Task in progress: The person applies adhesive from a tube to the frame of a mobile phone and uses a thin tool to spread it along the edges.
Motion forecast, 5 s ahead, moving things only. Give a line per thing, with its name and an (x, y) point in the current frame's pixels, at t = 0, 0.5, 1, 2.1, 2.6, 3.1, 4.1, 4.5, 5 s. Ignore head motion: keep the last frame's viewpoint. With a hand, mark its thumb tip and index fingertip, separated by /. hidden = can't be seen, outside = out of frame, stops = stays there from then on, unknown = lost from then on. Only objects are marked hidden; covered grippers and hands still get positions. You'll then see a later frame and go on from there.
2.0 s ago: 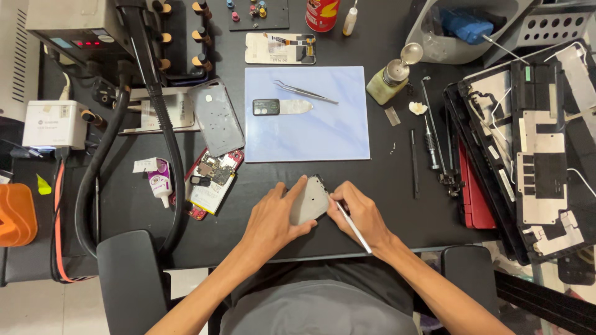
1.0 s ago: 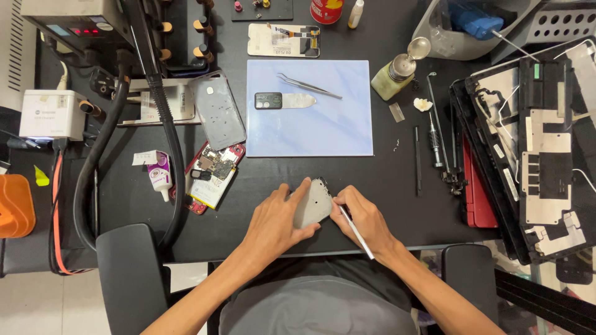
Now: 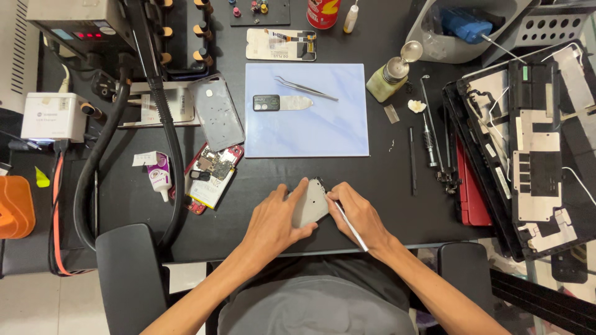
gray phone frame with black edges: (305, 207) (305, 207) (306, 206) (305, 204) (305, 205) (306, 208) (328, 198) (347, 196) (349, 198)
thin silver craft knife: (347, 221) (350, 226) (347, 222) (351, 225) (346, 220) (346, 220) (373, 193) stops
left hand: (314, 228)/(302, 178) (313, 229)/(302, 179) (313, 229)/(302, 178) (313, 227)/(300, 176) (314, 227)/(303, 177) (312, 231)/(302, 180) (322, 221)/(329, 172) (336, 221)/(342, 171) (347, 225)/(340, 172)
right hand: (328, 201)/(333, 196) (330, 206)/(335, 200) (329, 203)/(333, 198) (328, 203)/(334, 200) (327, 199)/(332, 195) (328, 201)/(331, 197) (343, 184)/(347, 172) (360, 178)/(362, 173) (360, 178)/(365, 174)

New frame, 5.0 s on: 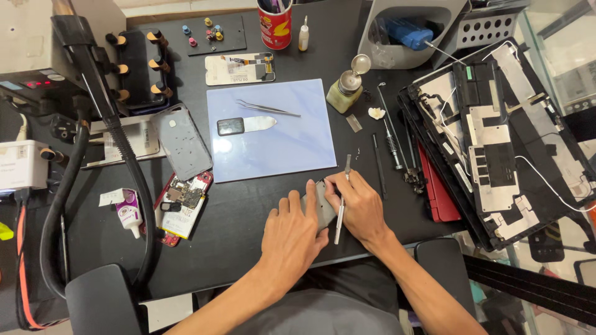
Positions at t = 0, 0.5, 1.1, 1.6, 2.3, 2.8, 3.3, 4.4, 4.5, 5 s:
gray phone frame with black edges: (319, 207) (319, 205) (322, 212) (310, 205) (311, 211) (308, 208) (309, 208) (278, 219) stops
thin silver craft knife: (342, 200) (373, 184) (372, 176) (360, 200) (339, 199) (345, 197) (341, 200) (325, 227) stops
left hand: (321, 234)/(308, 183) (328, 229)/(312, 175) (331, 237)/(315, 177) (314, 228)/(306, 180) (311, 234)/(305, 189) (309, 231)/(301, 185) (308, 231)/(301, 185) (286, 239)/(268, 193) stops
right hand: (327, 186)/(331, 181) (356, 163)/(359, 163) (356, 152)/(360, 157) (327, 184)/(328, 178) (320, 195)/(321, 182) (322, 188)/(324, 185) (322, 190)/(324, 185) (300, 212)/(306, 209) stops

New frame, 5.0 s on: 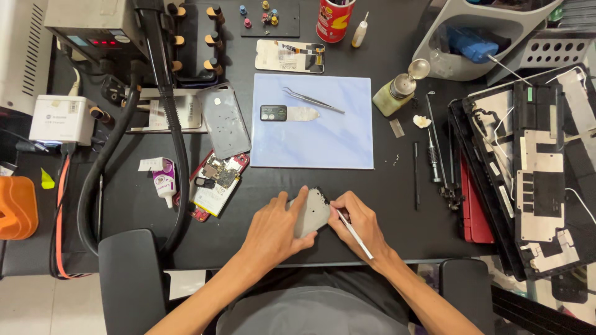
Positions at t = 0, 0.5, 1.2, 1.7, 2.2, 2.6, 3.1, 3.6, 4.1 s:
left hand: (311, 237)/(301, 186) (311, 236)/(302, 185) (308, 236)/(302, 185) (308, 236)/(303, 185) (308, 236)/(302, 185) (304, 236)/(304, 184) (299, 235)/(304, 184) (308, 237)/(303, 186) (312, 239)/(301, 189)

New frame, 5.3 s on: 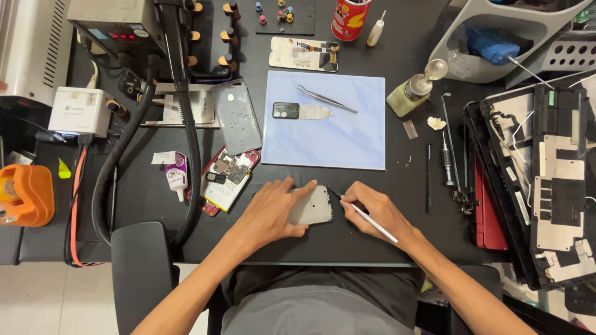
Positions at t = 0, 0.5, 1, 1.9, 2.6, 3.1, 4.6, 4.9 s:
gray phone frame with black edges: (304, 207) (313, 208) (311, 180) (319, 219) (332, 241) (330, 242) (315, 207) (300, 189)
thin silver craft knife: (368, 218) (361, 206) (384, 214) (370, 215) (367, 214) (367, 213) (384, 205) (401, 199)
left hand: (301, 231)/(313, 181) (306, 227)/(326, 181) (329, 230)/(326, 169) (333, 250)/(338, 195) (330, 249)/(349, 204) (330, 247)/(350, 205) (335, 240)/(333, 189) (324, 229)/(326, 175)
right hand: (344, 206)/(349, 200) (337, 198)/(337, 186) (354, 195)/(347, 194) (344, 203)/(344, 199) (343, 203)/(347, 201) (342, 204)/(348, 202) (358, 201)/(361, 203) (384, 191)/(387, 197)

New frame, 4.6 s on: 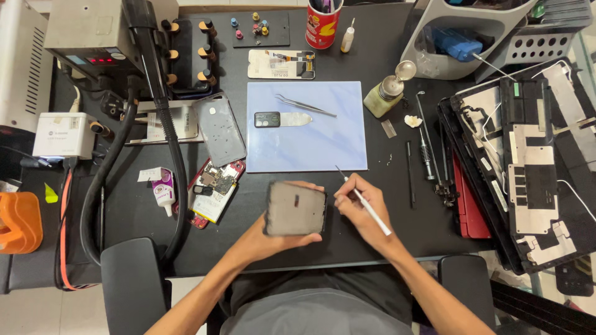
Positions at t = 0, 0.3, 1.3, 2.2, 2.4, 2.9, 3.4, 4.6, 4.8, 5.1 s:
gray phone frame with black edges: (295, 208) (279, 193) (285, 194) (305, 220) (303, 217) (297, 212) (285, 198) (280, 191) stops
thin silver craft knife: (364, 201) (380, 194) (352, 210) (340, 213) (341, 212) (342, 209) (364, 196) (404, 178) (377, 201) (344, 230)
left hand: (317, 239)/(311, 190) (304, 229)/(304, 176) (305, 211)/(304, 180) (315, 226)/(321, 198) (316, 224)/(321, 198) (313, 219)/(315, 195) (307, 215)/(305, 186) (301, 207)/(308, 181) (299, 202)/(300, 186) (299, 200)/(299, 201)
right hand: (338, 200)/(342, 201) (363, 187)/(367, 193) (330, 202)/(329, 191) (326, 210)/(333, 205) (327, 209)/(335, 203) (328, 206)/(336, 202) (338, 194)/(342, 197) (391, 160)/(389, 154) (361, 182)/(363, 173) (326, 217)/(331, 215)

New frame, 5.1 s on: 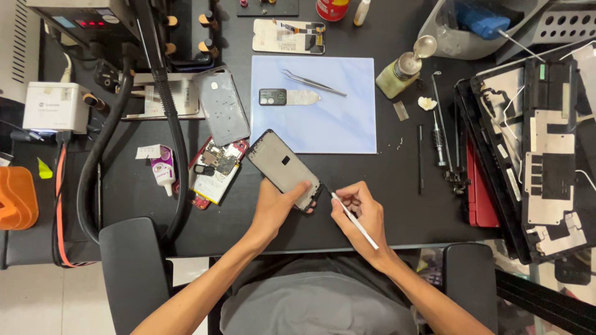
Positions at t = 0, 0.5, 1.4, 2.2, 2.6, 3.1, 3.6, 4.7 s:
left hand: (306, 183)/(307, 184) (311, 184)/(308, 183) (307, 177)/(306, 172) (309, 180)/(309, 171) stops

